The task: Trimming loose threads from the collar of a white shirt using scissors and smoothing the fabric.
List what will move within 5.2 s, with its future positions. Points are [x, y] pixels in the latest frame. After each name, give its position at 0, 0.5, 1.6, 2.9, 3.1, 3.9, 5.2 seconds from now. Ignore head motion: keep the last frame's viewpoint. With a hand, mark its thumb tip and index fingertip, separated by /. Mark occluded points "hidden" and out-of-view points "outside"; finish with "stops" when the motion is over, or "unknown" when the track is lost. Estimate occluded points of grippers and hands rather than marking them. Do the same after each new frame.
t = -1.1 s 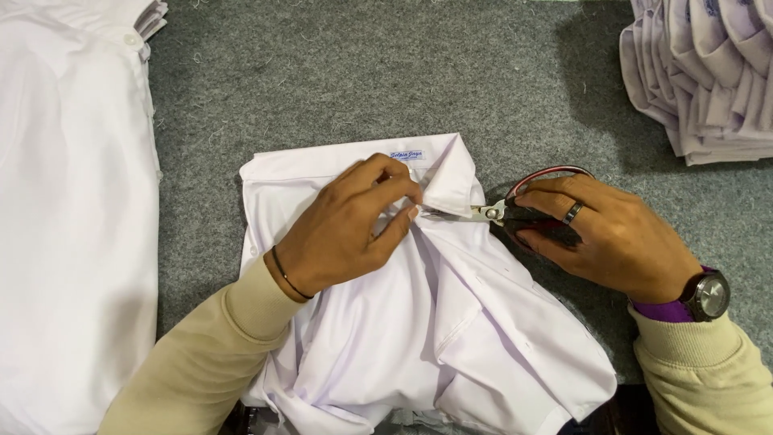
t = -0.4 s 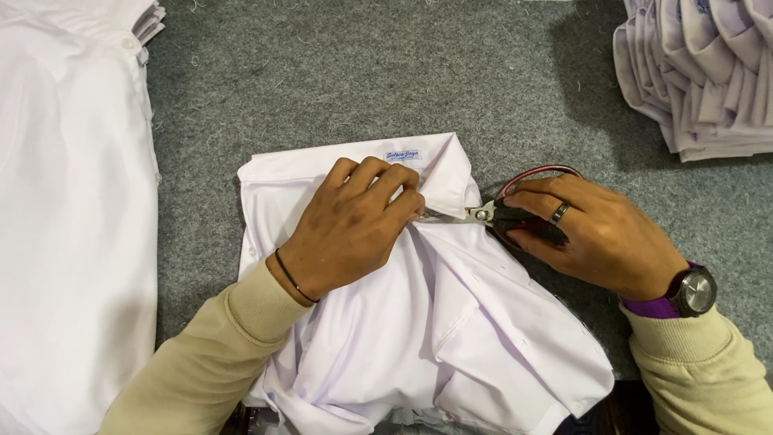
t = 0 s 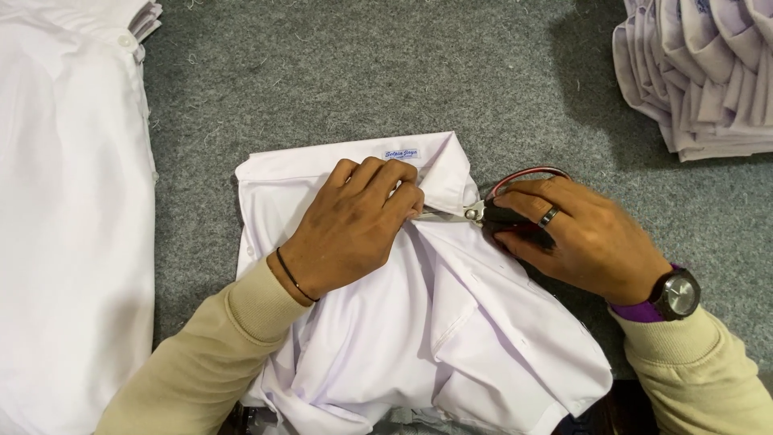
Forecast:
right hand: [496, 233]/[496, 201] [482, 240]/[479, 207] [491, 239]/[487, 203] [482, 240]/[481, 201] stops

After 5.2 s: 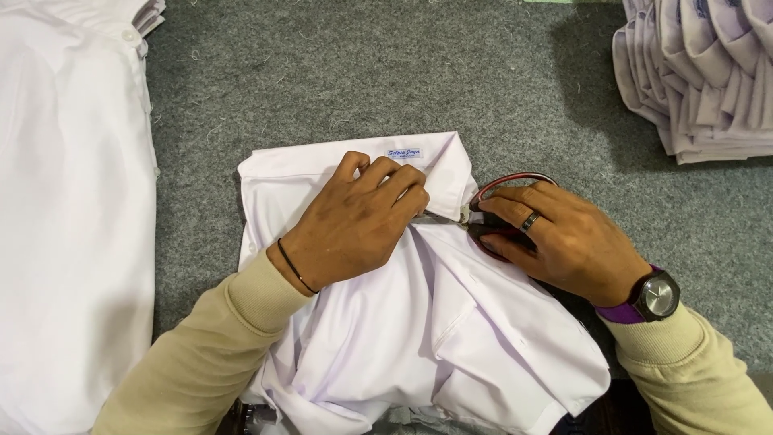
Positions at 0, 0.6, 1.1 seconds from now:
scissors with red and black handles: [475, 217] [484, 225] [578, 126]
left hand: [403, 197]/[412, 203] [383, 195]/[401, 193] [367, 188]/[377, 190]
right hand: [484, 238]/[480, 202] [498, 249]/[498, 214] [582, 153]/[594, 121]

